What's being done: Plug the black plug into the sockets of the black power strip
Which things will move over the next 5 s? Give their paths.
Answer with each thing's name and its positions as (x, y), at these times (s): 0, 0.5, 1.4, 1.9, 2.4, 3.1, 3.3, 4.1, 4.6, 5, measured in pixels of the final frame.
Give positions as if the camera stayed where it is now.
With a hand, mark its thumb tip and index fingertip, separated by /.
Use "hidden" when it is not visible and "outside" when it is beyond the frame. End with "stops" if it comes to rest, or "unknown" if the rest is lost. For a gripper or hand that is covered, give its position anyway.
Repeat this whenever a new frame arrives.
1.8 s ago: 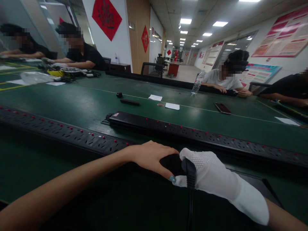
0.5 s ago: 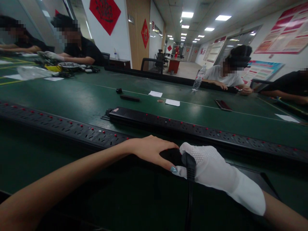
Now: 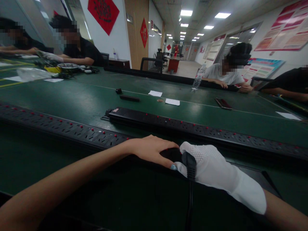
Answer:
black plug with cable: (190, 162) (189, 161) (189, 162) (200, 152) (179, 144) (175, 148) (178, 147) (177, 154) (176, 155) (173, 159)
left hand: (177, 168)/(182, 148) (177, 167)/(182, 147) (177, 166)/(182, 148) (175, 172)/(181, 148) (167, 171)/(174, 150) (158, 164)/(172, 146) (158, 163)/(173, 144) (159, 164)/(174, 146) stops
right hand: (179, 162)/(184, 157) (179, 162)/(184, 156) (179, 161)/(184, 157) (187, 148)/(190, 149) (167, 144)/(178, 147) (164, 146)/(176, 148) (164, 147)/(177, 150) (165, 153)/(172, 153) (166, 153)/(173, 153) (163, 153)/(171, 151)

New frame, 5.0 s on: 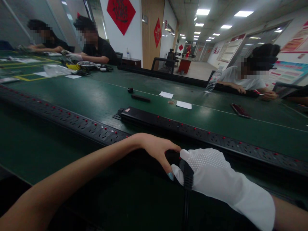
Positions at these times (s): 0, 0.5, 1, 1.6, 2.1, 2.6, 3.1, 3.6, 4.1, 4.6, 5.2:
left hand: (173, 176)/(188, 157) (170, 179)/(192, 157) (171, 172)/(172, 170) (171, 174)/(173, 171) (171, 173)/(171, 170) (172, 173)/(172, 168) (171, 173)/(170, 166) (173, 165)/(181, 159) (175, 161)/(179, 155) stops
right hand: (176, 163)/(183, 161) (183, 173)/(188, 167) (188, 178)/(182, 164) (187, 178)/(182, 165) (187, 178)/(183, 167) (180, 178)/(182, 163) (180, 177)/(180, 164) (178, 172)/(185, 162) (178, 172)/(186, 166) stops

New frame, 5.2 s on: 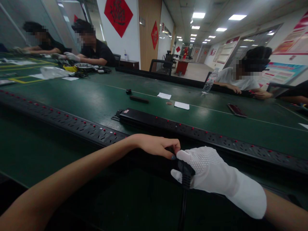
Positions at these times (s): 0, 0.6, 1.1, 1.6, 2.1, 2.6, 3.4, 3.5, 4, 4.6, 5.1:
black plug with cable: (186, 170) (187, 171) (186, 171) (186, 170) (208, 181) (234, 171) (210, 165) (206, 173) (203, 177) stops
left hand: (175, 159)/(179, 155) (179, 161)/(182, 153) (180, 160)/(187, 157) (179, 162)/(189, 159) (181, 165)/(193, 157) (189, 195)/(202, 159) (187, 192)/(196, 156) (187, 191)/(197, 156) (188, 190)/(197, 163) (189, 188)/(198, 162) (187, 187)/(196, 163)
right hand: (177, 169)/(183, 164) (177, 170)/(181, 163) (177, 170)/(181, 162) (175, 165)/(180, 160) (197, 172)/(199, 173) (225, 161)/(227, 173) (197, 161)/(200, 166) (194, 165)/(199, 167) (191, 169)/(196, 168) stops

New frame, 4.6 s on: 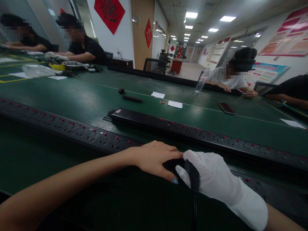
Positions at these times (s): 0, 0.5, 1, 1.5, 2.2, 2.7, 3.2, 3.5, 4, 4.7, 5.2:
left hand: (178, 182)/(187, 158) (177, 182)/(186, 159) (177, 181)/(181, 158) (178, 181)/(179, 158) (179, 182)/(179, 159) (179, 181)/(180, 158) (178, 182)/(180, 160) (178, 182)/(180, 160) (178, 181)/(180, 159) (179, 182)/(185, 153) (179, 181)/(182, 156)

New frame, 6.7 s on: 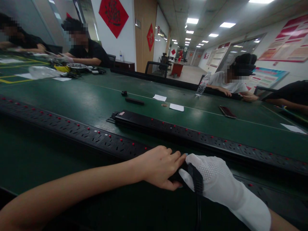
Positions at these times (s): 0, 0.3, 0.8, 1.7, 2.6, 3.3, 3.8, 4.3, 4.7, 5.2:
black plug with cable: (195, 176) (195, 176) (218, 186) (205, 180) (220, 181) (212, 183) stops
left hand: (183, 185)/(185, 157) (183, 185)/(184, 158) (192, 191)/(192, 157) (200, 194)/(199, 166) (200, 194)/(202, 165) (201, 193)/(202, 162) stops
right hand: (185, 169)/(188, 166) (186, 168)/(188, 166) (204, 177)/(208, 177) (199, 171)/(203, 171) (203, 173)/(206, 174) (199, 175)/(205, 174) (199, 175)/(202, 170) (200, 174)/(204, 171) stops

